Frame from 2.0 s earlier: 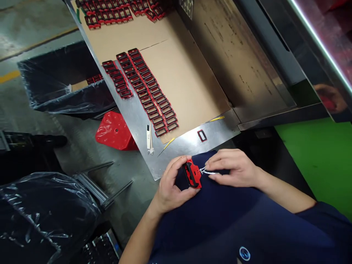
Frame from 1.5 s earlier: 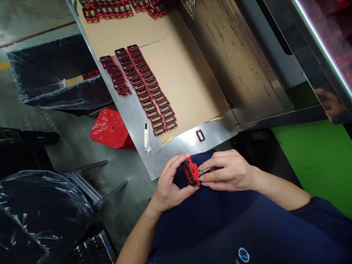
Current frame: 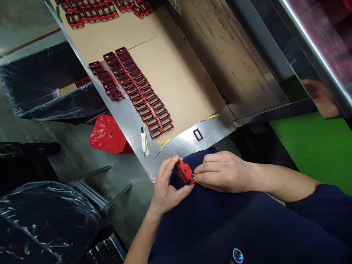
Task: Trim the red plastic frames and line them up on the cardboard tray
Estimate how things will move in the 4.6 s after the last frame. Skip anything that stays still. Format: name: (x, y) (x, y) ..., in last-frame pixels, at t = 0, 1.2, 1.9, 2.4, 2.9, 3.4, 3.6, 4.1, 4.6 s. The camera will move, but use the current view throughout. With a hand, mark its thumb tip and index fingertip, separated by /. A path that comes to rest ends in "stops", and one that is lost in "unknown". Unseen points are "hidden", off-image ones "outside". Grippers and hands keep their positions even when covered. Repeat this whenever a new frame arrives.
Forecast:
metal nail clipper with yellow tab: (196, 176) (198, 149) (200, 145) (200, 145) (202, 146) (211, 150) (205, 160) (202, 171) (200, 172)
red and black plastic frame: (185, 172) (164, 174) (165, 158) (118, 104) stops
red and black plastic frame: (198, 135) (198, 135) (198, 135) (198, 135) (198, 135) (189, 144) (188, 163) (189, 169) (188, 169)
left hand: (191, 182)/(177, 157) (173, 188)/(158, 158) (170, 167)/(155, 141) (121, 102)/(115, 104) (184, 127)/(181, 121) (194, 150)/(189, 133) (192, 172)/(185, 149) (192, 178)/(183, 157) (191, 177)/(181, 157)
right hand: (200, 180)/(198, 182) (198, 150)/(203, 151) (201, 145)/(205, 148) (200, 145)/(204, 149) (205, 145)/(207, 149) (213, 155)/(214, 154) (208, 168)/(205, 165) (202, 180)/(202, 177) (200, 180)/(200, 178)

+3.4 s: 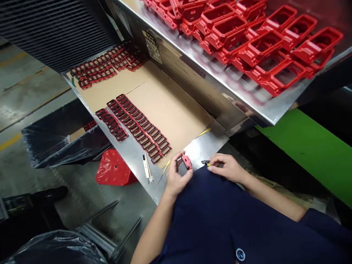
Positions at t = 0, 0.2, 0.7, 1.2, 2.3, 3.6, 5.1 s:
metal nail clipper with yellow tab: (206, 164) (198, 176) (196, 186) (195, 187) (193, 191) (199, 159) (203, 144)
red and black plastic frame: (186, 162) (186, 181) (186, 187) (184, 187) (185, 187) (124, 150) (124, 143)
left hand: (191, 167)/(184, 153) (191, 189)/(180, 168) (192, 195)/(177, 176) (191, 194)/(175, 177) (194, 197)/(178, 176) (127, 145)/(120, 146) (148, 175)/(145, 172)
right hand: (208, 169)/(210, 167) (203, 182)/(200, 180) (199, 194)/(198, 192) (197, 195)/(197, 193) (195, 195)/(199, 197) (197, 158)/(202, 160) (205, 153)/(206, 152)

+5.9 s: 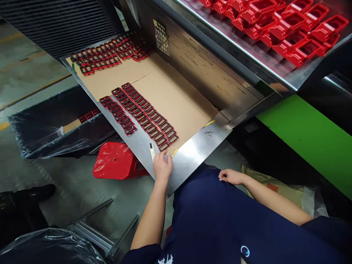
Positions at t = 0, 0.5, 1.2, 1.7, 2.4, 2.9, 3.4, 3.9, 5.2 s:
metal nail clipper with yellow tab: (208, 133) (208, 133) (206, 154) (201, 148) (214, 155) (211, 156) (210, 155) (211, 155) (211, 162)
red and black plastic frame: (164, 147) (165, 145) (195, 158) (192, 157) (195, 158) (200, 156) (199, 154) (199, 154) (201, 157)
left hand: (167, 155)/(166, 151) (167, 148)/(166, 146) (193, 154)/(190, 150) (198, 159)/(188, 147) (198, 167)/(187, 149) (206, 165)/(192, 147) (206, 164)/(192, 146) (207, 165)/(193, 146) (210, 171)/(193, 149)
right hand: (221, 180)/(221, 181) (214, 138)/(213, 136) (210, 157)/(205, 156) (205, 150)/(202, 151) (217, 157)/(211, 154) (214, 164)/(215, 161) (214, 165)/(214, 161) (215, 167)/(215, 162) (214, 168)/(214, 166)

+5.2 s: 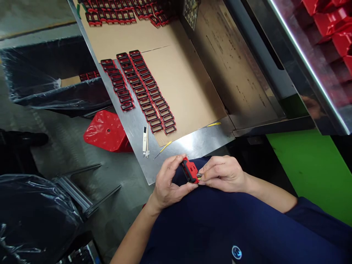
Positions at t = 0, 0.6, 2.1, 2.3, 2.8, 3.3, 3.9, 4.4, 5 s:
metal nail clipper with yellow tab: (200, 176) (199, 165) (200, 174) (201, 170) (203, 163) (205, 166) (205, 170) stops
red and black plastic frame: (190, 171) (178, 167) (132, 111) stops
red and black plastic frame: (157, 128) (157, 128) (156, 129) (153, 133) (192, 160) (194, 168) stops
left hand: (196, 182)/(185, 155) (183, 185)/(169, 162) (158, 133)/(158, 131) (156, 136)/(156, 137) (194, 170)/(191, 148) (195, 180)/(195, 155) (198, 181)/(192, 155) (200, 182)/(191, 155) (199, 182)/(188, 156)
right hand: (201, 184)/(202, 183) (202, 175)/(205, 170) (202, 176)/(202, 175) (203, 173)/(203, 172) (199, 168)/(200, 158) (204, 175)/(206, 173) (203, 179)/(206, 177) (203, 179)/(206, 177) (203, 180)/(203, 178)

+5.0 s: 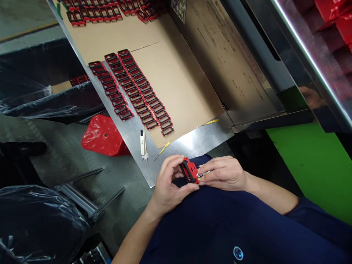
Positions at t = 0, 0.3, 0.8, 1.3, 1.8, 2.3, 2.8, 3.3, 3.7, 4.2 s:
metal nail clipper with yellow tab: (202, 174) (199, 174) (199, 162) (205, 147) (203, 146) (203, 137) (202, 137) (204, 137) (205, 129) (206, 127)
red and black plastic frame: (190, 171) (188, 170) (169, 173) (127, 128) (127, 120) (125, 117) (123, 114) (121, 111) (125, 116) (125, 116)
left hand: (199, 186)/(186, 160) (196, 183)/(184, 161) (178, 188)/(163, 164) (135, 125)/(126, 127) (134, 118)/(115, 120) (130, 114)/(122, 107) (127, 110)/(118, 103) (123, 112)/(110, 107) (147, 146)/(140, 143) (148, 150)/(142, 150)
right hand: (203, 184)/(202, 182) (200, 183)/(200, 181) (204, 167)/(205, 164) (205, 148)/(209, 149) (203, 146)/(205, 148) (203, 138)/(205, 142) (203, 138)/(204, 142) (204, 138)/(205, 140) (206, 132)/(206, 135) (207, 130)/(209, 132)

